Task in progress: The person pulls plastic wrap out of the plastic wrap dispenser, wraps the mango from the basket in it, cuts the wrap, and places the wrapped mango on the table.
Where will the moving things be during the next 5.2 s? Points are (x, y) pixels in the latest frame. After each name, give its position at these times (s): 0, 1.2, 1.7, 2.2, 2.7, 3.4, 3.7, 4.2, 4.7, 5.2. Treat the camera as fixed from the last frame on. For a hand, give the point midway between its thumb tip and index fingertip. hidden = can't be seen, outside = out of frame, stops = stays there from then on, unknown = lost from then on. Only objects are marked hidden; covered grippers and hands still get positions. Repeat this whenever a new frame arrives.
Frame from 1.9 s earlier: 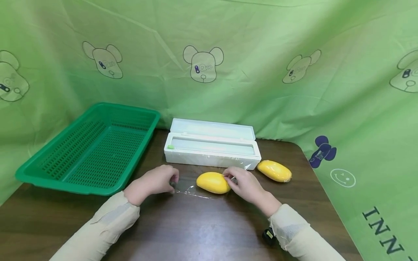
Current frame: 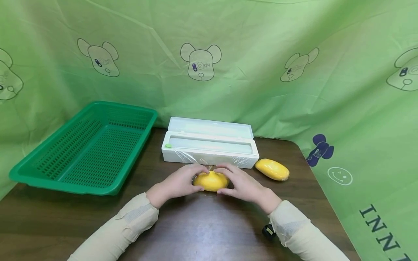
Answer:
yellow mango: (212, 181) (211, 178) (210, 174) (212, 170) (214, 168) (216, 166) (214, 165) (213, 162) stops
clear plastic wrap sheet: (210, 168) (209, 166) (210, 163) (211, 161) (212, 159) (214, 158) (213, 159) (213, 157) stops
left hand: (209, 183) (210, 179) (211, 173) (213, 169) (214, 164) (215, 163) (216, 167) (215, 162) (212, 161) (212, 160)
right hand: (220, 183) (220, 177) (221, 174) (222, 171) (224, 165) (226, 162) (224, 166) (225, 164) (223, 161) (223, 160)

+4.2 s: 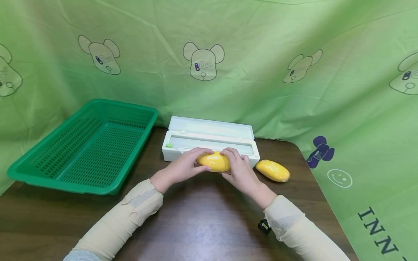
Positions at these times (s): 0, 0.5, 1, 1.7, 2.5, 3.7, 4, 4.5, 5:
left hand: (216, 162) (213, 161) (213, 160) (211, 159) (212, 158) (204, 160) (204, 162) stops

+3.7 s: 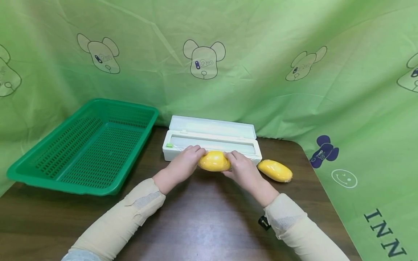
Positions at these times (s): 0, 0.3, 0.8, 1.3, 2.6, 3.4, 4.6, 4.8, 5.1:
left hand: (205, 160) (205, 162) (206, 163) (207, 164) (211, 172) (211, 170) (208, 169) (206, 166) (204, 162)
right hand: (227, 164) (227, 167) (226, 170) (225, 172) (225, 172) (230, 177) (226, 169) stops

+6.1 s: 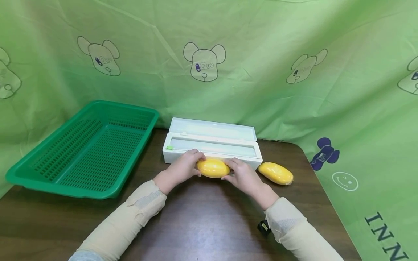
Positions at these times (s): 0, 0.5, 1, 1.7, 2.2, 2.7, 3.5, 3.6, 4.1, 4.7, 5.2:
left hand: (207, 169) (206, 170) (205, 171) (206, 172) (208, 165) (212, 167) (212, 161) (212, 161) (210, 164) (209, 168) (208, 171)
right hand: (227, 171) (227, 172) (227, 172) (227, 173) (228, 169) (228, 162) (228, 165) (229, 165) (230, 168) (228, 171) (227, 173)

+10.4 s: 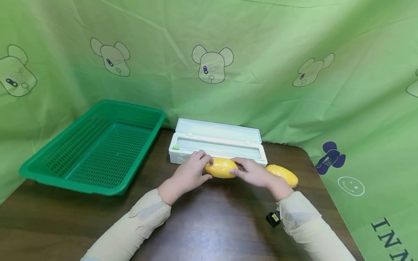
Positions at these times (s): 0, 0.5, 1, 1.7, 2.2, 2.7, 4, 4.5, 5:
right hand: (233, 167) (233, 165) (237, 174) (234, 168) (234, 172) (233, 176) stops

